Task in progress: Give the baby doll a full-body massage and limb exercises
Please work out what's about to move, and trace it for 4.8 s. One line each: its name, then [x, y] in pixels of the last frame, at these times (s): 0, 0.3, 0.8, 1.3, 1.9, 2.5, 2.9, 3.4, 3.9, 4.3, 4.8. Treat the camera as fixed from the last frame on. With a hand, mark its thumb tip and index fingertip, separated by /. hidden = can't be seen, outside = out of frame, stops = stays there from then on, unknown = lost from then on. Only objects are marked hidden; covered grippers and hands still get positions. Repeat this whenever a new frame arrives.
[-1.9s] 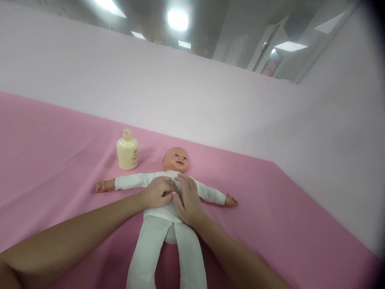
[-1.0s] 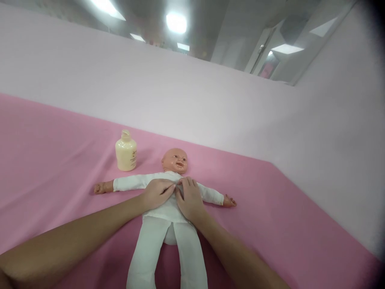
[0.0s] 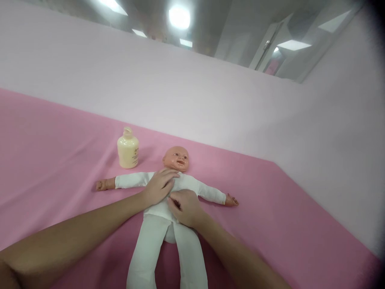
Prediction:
left hand: [174, 180]/[181, 178] [174, 181]/[182, 176] [181, 213]/[185, 217] [177, 192]/[179, 201] [172, 178]/[182, 175] [177, 187]/[187, 190] [173, 178]/[169, 189] [182, 210]/[167, 214] [174, 179]/[170, 189] [177, 189]/[188, 191] [179, 185]/[189, 179]
right hand: [169, 198]/[176, 208] [178, 185]/[178, 179] [170, 204]/[160, 189] [176, 186]/[169, 176] [176, 189]/[175, 190] [162, 216]/[178, 218] [175, 189]/[175, 196] [174, 188]/[161, 185] [174, 191]/[180, 178] [165, 205]/[161, 209] [177, 181]/[178, 193]

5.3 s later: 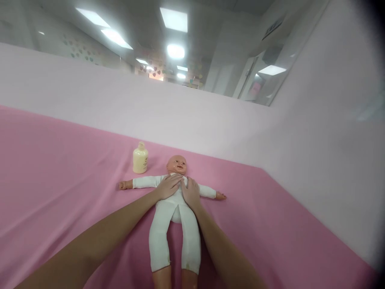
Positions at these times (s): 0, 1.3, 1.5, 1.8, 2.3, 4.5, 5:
right hand: [183, 181]/[187, 177] [218, 189]/[223, 186] [216, 188]/[212, 186] [207, 183]/[207, 180] [204, 186]/[210, 175] [199, 190]/[199, 179] [200, 188]/[199, 179]

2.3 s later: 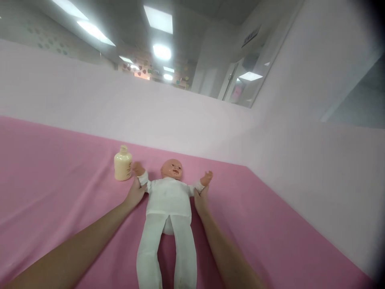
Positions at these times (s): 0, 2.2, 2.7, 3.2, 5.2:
left hand: [148, 184]/[146, 177] [154, 185]/[156, 179] [152, 182]/[154, 176] [147, 177]/[147, 173] [149, 181]/[152, 173]
right hand: [195, 190]/[201, 177] [191, 194]/[189, 182] [191, 192]/[189, 183] [197, 190]/[202, 180] [190, 193]/[189, 182]

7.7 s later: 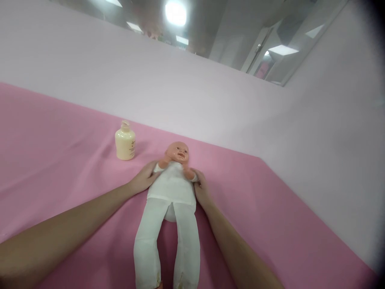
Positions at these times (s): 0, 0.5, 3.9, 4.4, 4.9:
left hand: [160, 168]/[161, 159] [153, 162]/[150, 150] [140, 156]/[127, 148] [137, 155]/[133, 146] [146, 159]/[139, 147]
right hand: [197, 180]/[195, 167] [201, 178]/[209, 166] [207, 179]/[222, 169] [208, 176]/[222, 169] [203, 175]/[211, 165]

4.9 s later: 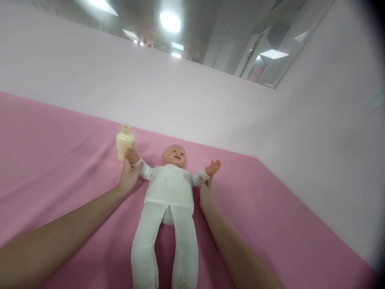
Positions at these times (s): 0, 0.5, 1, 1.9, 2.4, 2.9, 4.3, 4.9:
left hand: [143, 162]/[136, 151] [149, 167]/[147, 158] [145, 163]/[141, 155] [147, 165]/[146, 159] [150, 167]/[149, 161] [144, 163]/[143, 158] [153, 169]/[154, 164] [149, 165]/[147, 160]
right hand: [201, 177]/[208, 167] [195, 181]/[197, 169] [203, 177]/[213, 168] unknown

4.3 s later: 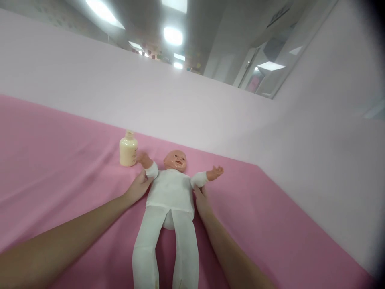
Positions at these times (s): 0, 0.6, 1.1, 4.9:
left hand: [155, 175]/[155, 169] [150, 170]/[148, 165] [146, 168]/[145, 162] [145, 167]/[149, 165]
right hand: [195, 184]/[193, 178] [196, 184]/[200, 174] [201, 182]/[208, 174] unknown

